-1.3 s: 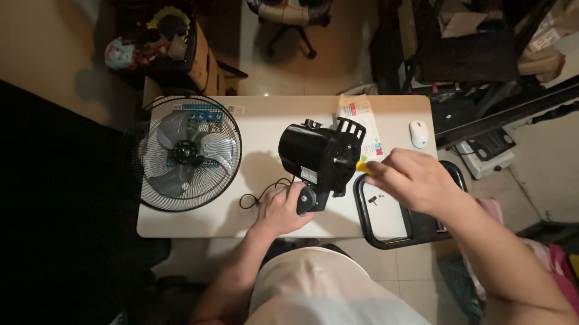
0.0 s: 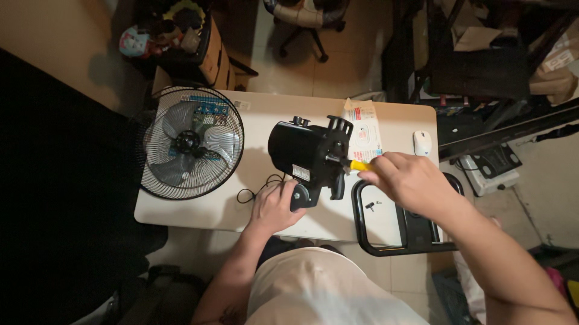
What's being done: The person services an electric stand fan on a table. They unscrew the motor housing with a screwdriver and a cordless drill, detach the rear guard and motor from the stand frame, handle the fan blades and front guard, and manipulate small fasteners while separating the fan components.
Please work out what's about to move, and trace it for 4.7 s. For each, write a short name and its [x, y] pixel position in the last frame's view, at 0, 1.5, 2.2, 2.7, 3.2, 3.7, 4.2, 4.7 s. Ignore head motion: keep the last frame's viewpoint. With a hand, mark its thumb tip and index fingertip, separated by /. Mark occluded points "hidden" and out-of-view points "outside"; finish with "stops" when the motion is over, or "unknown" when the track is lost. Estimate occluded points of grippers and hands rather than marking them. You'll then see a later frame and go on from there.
black fan motor head: [308, 153] [269, 159] [268, 151] [282, 138] stops
yellow screwdriver: [358, 165] [314, 189] stops
black cordless drill: hidden [333, 171] [359, 144] [348, 174] [348, 172] [347, 171] [348, 174] [346, 179]
left hand: [302, 205]/[295, 182] [262, 208]/[251, 189] [264, 200]/[254, 179] [282, 190]/[270, 169] [287, 187]/[278, 166] [286, 188]/[276, 165] [284, 188]/[275, 167] [280, 187]/[273, 164]
right hand: [363, 178]/[380, 169] [322, 178]/[339, 170] [354, 161]/[369, 146] [356, 198]/[365, 172] [353, 195]/[365, 169] [351, 192]/[362, 166] [352, 196]/[365, 171] [350, 203]/[365, 176]

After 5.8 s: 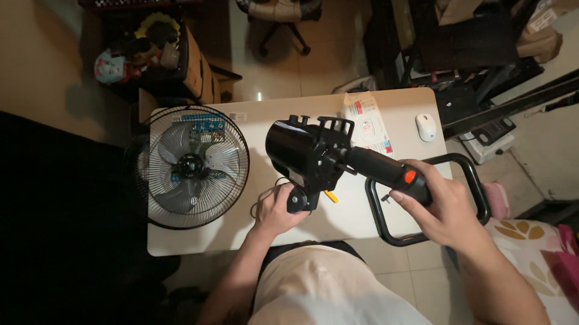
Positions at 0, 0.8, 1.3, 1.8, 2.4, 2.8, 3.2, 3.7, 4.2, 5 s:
black fan motor head: [306, 153] [306, 150] [306, 151] [303, 150] [305, 152] [296, 146] [298, 148] [295, 149] [292, 151] [283, 154]
black cordless drill: [387, 172] [387, 166] [387, 167] [386, 169] [391, 172] [378, 176] [369, 169] [370, 171] [365, 171] [357, 170]
left hand: [307, 205]/[296, 187] [307, 201]/[294, 183] [306, 205]/[295, 183] [303, 205]/[292, 182] [305, 206]/[292, 184] [300, 200]/[284, 177] [303, 202]/[287, 180] [303, 203]/[286, 183] [300, 202]/[284, 183] [289, 192]/[277, 175]
right hand: [395, 194]/[403, 164] [396, 188]/[405, 159] [395, 190]/[402, 162] [394, 193]/[402, 164] [403, 196]/[414, 162] [391, 202]/[398, 168] [382, 194]/[389, 159] [384, 196]/[391, 162] [378, 197]/[385, 162] [349, 174]/[355, 168]

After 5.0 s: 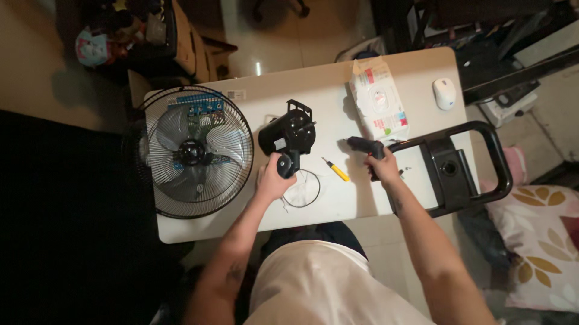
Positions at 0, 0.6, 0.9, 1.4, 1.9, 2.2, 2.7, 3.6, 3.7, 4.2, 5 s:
black cordless drill: [368, 146] [360, 148] [359, 148] [355, 156] stops
black rectangular fan base: [448, 169] [448, 169] [448, 169] [448, 169] [448, 169] [448, 169] [442, 166] [443, 172] [444, 171] [427, 149] [319, 156]
short black stand tube: [466, 169] [466, 169] [466, 169] [466, 169] [466, 169] [466, 169] [465, 161] [506, 192] [508, 196] [515, 165] [388, 112]
left hand: [296, 173]/[283, 156] [305, 162]/[294, 143] [314, 153]/[303, 133] [307, 161]/[288, 140] [386, 166]/[377, 145] [434, 181]/[434, 159] [446, 184]/[451, 161] [455, 176]/[449, 167] [455, 177]/[450, 168] [403, 157]/[402, 137] [286, 151]/[286, 147]
right hand: [359, 151]/[366, 144] [357, 150]/[371, 138] [354, 153]/[369, 136] [365, 162]/[378, 145] [443, 173]/[451, 163] [473, 176]/[480, 163] [462, 169]/[478, 157] [484, 180]/[491, 181] [483, 183]/[496, 186] [476, 158]/[490, 162] [371, 126]/[383, 118]

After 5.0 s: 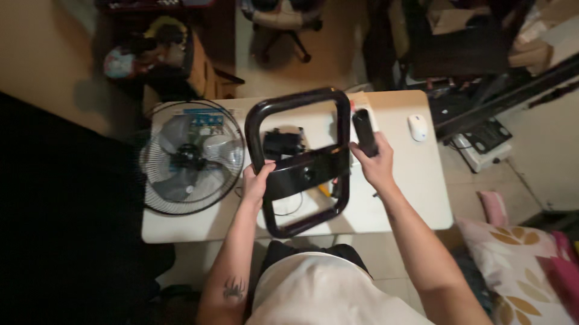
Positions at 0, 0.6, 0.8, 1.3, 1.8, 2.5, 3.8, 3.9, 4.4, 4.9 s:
black rectangular fan base: [304, 170] [288, 153] [293, 152] [289, 149] [288, 149] [300, 146] [329, 164] [325, 168] [320, 173] [329, 166]
short black stand tube: [365, 133] [344, 155] [331, 164] [321, 164] [320, 166] [334, 171] [325, 174] [321, 175] [317, 190] [335, 198]
left hand: [274, 162]/[274, 159] [245, 169]/[254, 155] [250, 168]/[259, 155] [259, 173]/[259, 155] [267, 178]/[263, 158] [259, 172]/[265, 152] [284, 164]/[289, 165] [281, 166]/[285, 166] [276, 177]/[279, 177] [279, 174]/[276, 172]
right hand: [350, 143]/[361, 138] [332, 165]/[345, 154] [331, 175]/[338, 154] [335, 182]/[330, 157] [328, 181]/[327, 160] [372, 170]/[362, 150] [397, 168]/[395, 168] [379, 182]/[381, 178] [369, 188]/[369, 190] [383, 157]/[381, 137]

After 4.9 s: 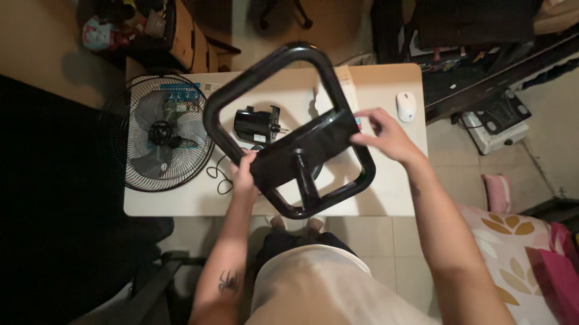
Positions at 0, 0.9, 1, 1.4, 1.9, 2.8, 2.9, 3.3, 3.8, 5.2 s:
black rectangular fan base: [300, 147] [296, 132] [298, 137] [286, 145] [268, 147] [253, 146] [250, 148] [243, 145] [233, 145] [230, 150]
short black stand tube: [305, 181] [282, 177] [280, 156] [265, 160] hidden hidden hidden hidden hidden hidden
small black wing screw: hidden hidden hidden hidden hidden [248, 152] [241, 152] [224, 149] [222, 148] hidden
left hand: [251, 153]/[249, 152] [289, 154]/[292, 142] [289, 156]/[289, 144] [257, 147]/[280, 147] [252, 146]/[267, 135] [235, 156]/[243, 132] [235, 155]/[242, 133] [232, 152]/[241, 132] [227, 152]/[234, 130] [225, 159]/[229, 134]
right hand: [354, 140]/[356, 118] [329, 162]/[345, 153] [327, 175]/[341, 167] [326, 196]/[331, 199] [332, 195]/[322, 187] [264, 160]/[260, 147] [256, 161]/[250, 146] [249, 155]/[244, 150] [245, 162]/[236, 154] [241, 158]/[250, 160]

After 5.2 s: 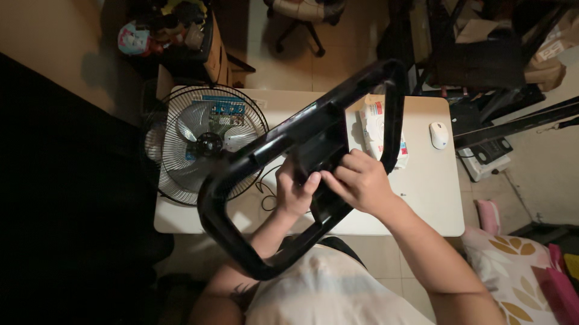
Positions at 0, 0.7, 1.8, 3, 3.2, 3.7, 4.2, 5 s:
black rectangular fan base: [317, 166] [313, 165] [314, 159] [355, 167] [362, 170] [371, 171] [368, 168] [362, 166]
small black wing screw: hidden [327, 169] hidden [368, 169] [375, 171] [379, 176] [386, 173] [377, 173]
left hand: [317, 174]/[311, 150] [308, 170]/[307, 149] [305, 157]/[310, 144] [350, 164]/[348, 152] [361, 171]/[353, 155] [378, 183]/[356, 158] [372, 174]/[354, 157] [367, 173]/[351, 162]
right hand: [325, 174]/[338, 177] [323, 175]/[330, 160] [338, 180]/[318, 166] [381, 187]/[371, 177] [386, 184]/[383, 178] [382, 179]/[387, 172] [394, 182]/[395, 173] [380, 176]/[399, 179]

